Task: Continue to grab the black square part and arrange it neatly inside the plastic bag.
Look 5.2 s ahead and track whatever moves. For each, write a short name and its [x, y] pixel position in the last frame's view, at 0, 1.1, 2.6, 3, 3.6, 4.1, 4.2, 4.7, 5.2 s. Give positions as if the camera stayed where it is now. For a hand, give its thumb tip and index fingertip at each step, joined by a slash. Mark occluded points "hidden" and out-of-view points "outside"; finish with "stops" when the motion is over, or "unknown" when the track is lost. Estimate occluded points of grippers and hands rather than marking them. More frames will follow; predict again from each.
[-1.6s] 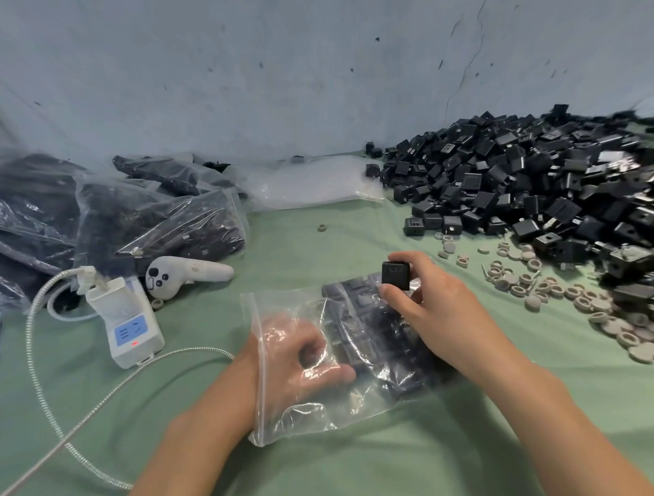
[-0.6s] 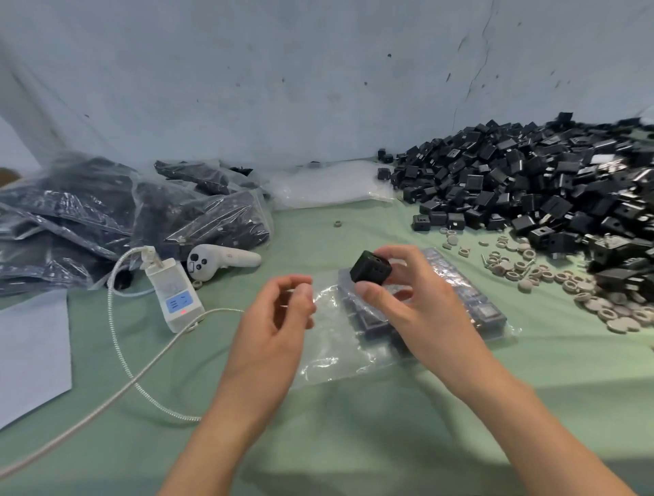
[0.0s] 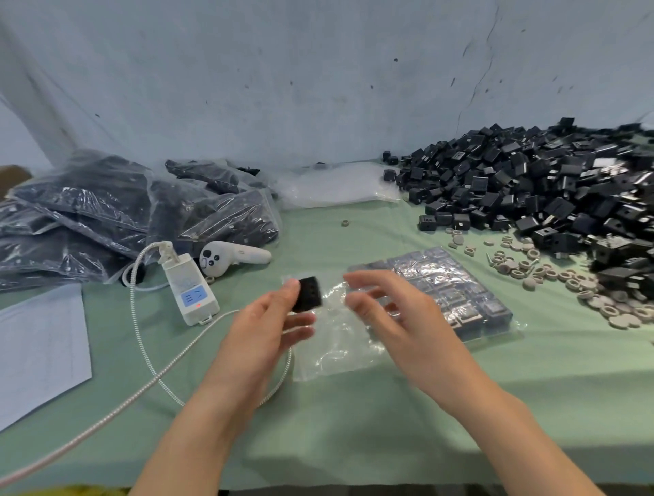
clear zip bag of black parts: [399, 312] [389, 311] [394, 302] [393, 298] [392, 307] [393, 316] [393, 314] [392, 310] [411, 298]
black square part: [306, 295] [337, 333] hidden [391, 332] hidden hidden hidden hidden hidden
left hand: [294, 283]/[310, 294] [322, 335]/[323, 321] unknown
right hand: [349, 296]/[341, 281] [423, 286]/[408, 283] [297, 340]/[300, 290] [267, 332]/[268, 293] [359, 272]/[347, 250] [373, 292]/[375, 267] [384, 279]/[382, 259] [409, 270]/[407, 247] [426, 265]/[431, 244]

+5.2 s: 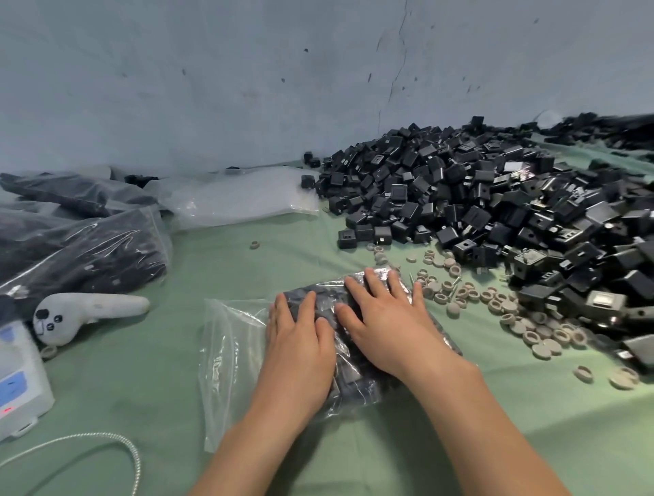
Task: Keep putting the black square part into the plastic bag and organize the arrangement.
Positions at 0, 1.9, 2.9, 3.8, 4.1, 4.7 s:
black square part: hidden hidden [536, 232] [143, 298] [159, 383] [176, 384]
left hand: [316, 312]/[309, 284] [581, 312]/[565, 269] [543, 247]/[526, 225] [151, 301]/[135, 298] [175, 367]/[160, 375] [186, 397]/[176, 362]
right hand: [341, 301]/[348, 270] [648, 318]/[628, 304] [581, 264]/[558, 260] [376, 279]/[362, 285] [391, 283]/[367, 284] [377, 280]/[356, 283]

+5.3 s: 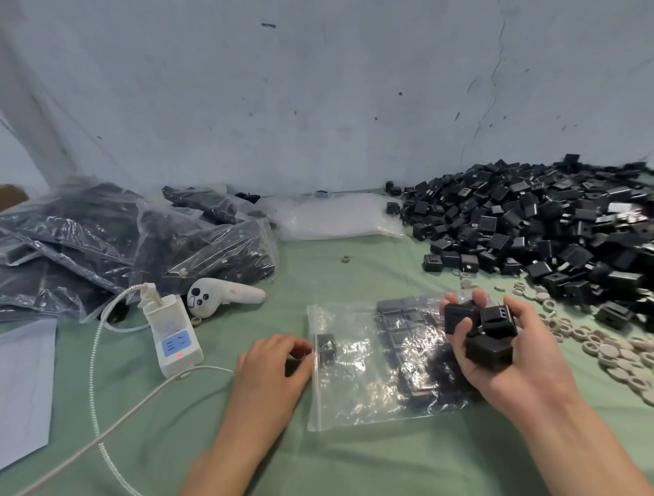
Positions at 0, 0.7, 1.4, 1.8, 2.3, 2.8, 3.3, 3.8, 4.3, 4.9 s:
clear zip bag of black parts: [414, 360] [402, 360] [394, 349] [396, 352] [398, 353] [401, 357] [402, 359] [403, 362] [425, 355] [425, 355]
black square part: [326, 348] [346, 329] [343, 328] [350, 323] [349, 319] [361, 318] [364, 313] stops
black square part: [460, 317] [446, 290] [430, 281] [435, 279] [440, 274] [440, 274] [439, 274] [431, 289] [426, 324] [368, 354]
black square part: [488, 351] [468, 317] [451, 303] [456, 300] [461, 297] [462, 296] [461, 297] [453, 312] [454, 355] [409, 391]
black square part: [498, 320] [478, 291] [458, 278] [464, 277] [468, 276] [468, 275] [468, 275] [461, 290] [463, 323] [410, 342]
left hand: [318, 353]/[313, 353] [338, 329]/[334, 322] [337, 330]/[343, 293] [362, 327]/[338, 331] [349, 328]/[336, 345] [352, 330]/[354, 322] [361, 343]/[366, 328] [357, 340]/[364, 318] [286, 314]/[308, 310] [373, 336]/[363, 341]
right hand: [496, 291]/[473, 289] [476, 268]/[457, 264] [455, 255]/[437, 254] [462, 255]/[444, 254] [462, 254]/[446, 252] [464, 253]/[446, 252] [462, 254]/[447, 252] [455, 267]/[439, 267] [452, 295]/[440, 300] [399, 309]/[380, 317]

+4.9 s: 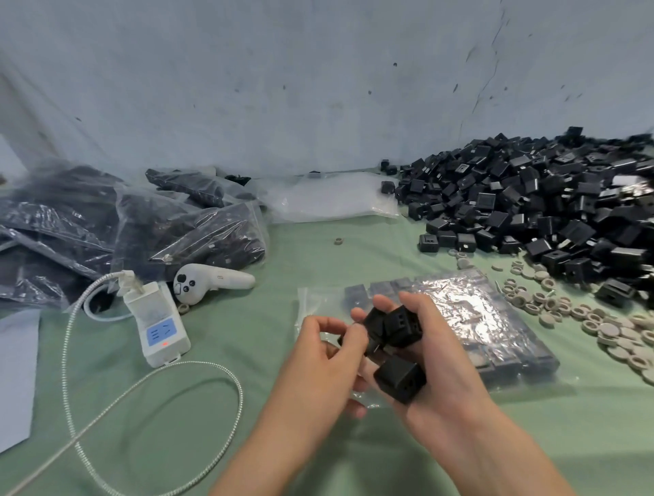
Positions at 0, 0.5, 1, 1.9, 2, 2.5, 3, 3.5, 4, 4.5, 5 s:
clear zip bag of black parts: [424, 337] [424, 337] [410, 338] [407, 338] [407, 338] [408, 341] [413, 338] stops
black square part: [358, 340] [269, 316] [310, 340] [316, 335] [317, 335] [343, 325] [359, 311] stops
black square part: [400, 377] [430, 340] [454, 335] [437, 327] [438, 328] [454, 328] [441, 310] [442, 315] [419, 343] [259, 343] [322, 335]
black square part: [376, 322] [408, 301] [432, 297] [420, 293] [421, 294] [435, 295] [425, 280] [427, 283] [418, 304] [447, 308] [449, 309]
black square part: [402, 326] [438, 305] [462, 301] [447, 296] [448, 297] [463, 297] [451, 283] [454, 286] [447, 309] [480, 310] [481, 311]
left hand: [363, 322]/[352, 327] [265, 306]/[269, 308] [329, 348]/[291, 285] [324, 339]/[326, 321] [325, 340]/[332, 321] [344, 332]/[330, 328] [355, 320]/[339, 330] [290, 290]/[301, 294] [450, 360]/[430, 328] [264, 327]/[257, 327] [315, 321]/[317, 321]
right hand: [390, 292]/[369, 301] [426, 274]/[415, 281] [455, 271]/[442, 275] [441, 266]/[424, 271] [441, 267]/[424, 271] [456, 269]/[441, 273] [446, 256]/[430, 260] [451, 259]/[432, 263] [447, 274]/[430, 280] [475, 277]/[462, 284] [476, 279]/[463, 287]

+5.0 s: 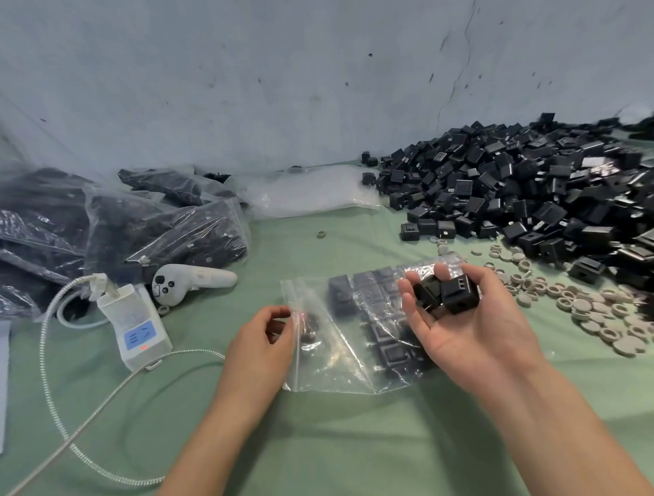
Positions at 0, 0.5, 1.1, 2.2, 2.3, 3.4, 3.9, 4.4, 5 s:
black square part: [305, 327] [323, 333] [346, 320] hidden hidden [349, 320] stops
black square part: [428, 294] [418, 288] [412, 287] [367, 323] [368, 326] [329, 363] [337, 359] [343, 347] [353, 342]
black square part: [459, 294] [446, 287] [439, 287] [407, 329] [409, 330] [467, 331] [476, 327] [471, 318] [454, 300]
left hand: [297, 314]/[300, 314] [300, 312]/[297, 308] [318, 315]/[324, 322] [368, 319]/[361, 313] [369, 320]/[356, 307] [296, 335]/[282, 328] [323, 335]/[315, 305] [334, 337]/[334, 306] [340, 337]/[343, 312]
right hand: [453, 262]/[441, 271] [440, 256]/[428, 266] [435, 256]/[421, 265] [403, 293]/[377, 305] [403, 295]/[384, 309] [464, 300]/[453, 309] [472, 296]/[462, 302] [466, 288]/[456, 294] [449, 271]/[440, 276]

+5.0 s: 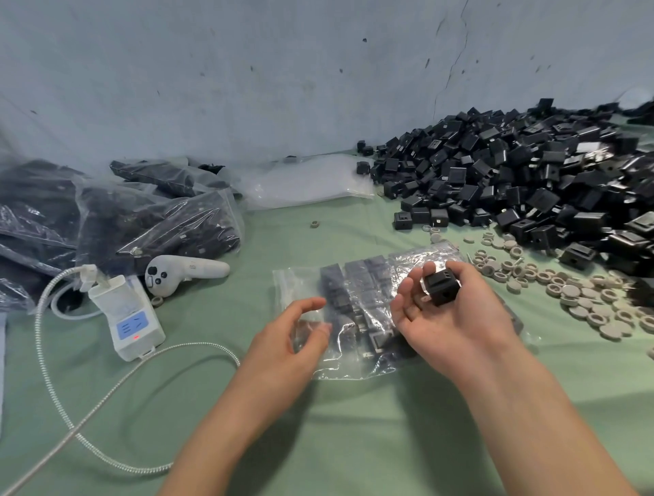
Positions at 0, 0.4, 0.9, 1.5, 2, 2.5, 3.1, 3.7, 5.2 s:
clear zip bag of black parts: [393, 312] [393, 316] [393, 316] [391, 317] [391, 317] [391, 317] [392, 315] [392, 310] [371, 302]
black square part: [441, 286] [430, 278] [324, 309] [295, 345] [309, 354] [321, 356] [342, 358] [353, 347] hidden
left hand: [329, 324]/[331, 300] [270, 290]/[272, 269] [309, 299]/[324, 297] [284, 342]/[281, 302] [295, 337]/[297, 304] [294, 337]/[292, 305] [312, 344]/[298, 293] [284, 332]/[296, 307] [596, 260]/[570, 227]
right hand: [437, 258]/[427, 263] [435, 259]/[409, 256] [321, 330]/[312, 299] [418, 265]/[412, 243] [423, 266]/[427, 236] [421, 273]/[418, 245] [414, 277]/[407, 256] [413, 286]/[405, 261] [609, 292]/[603, 281]

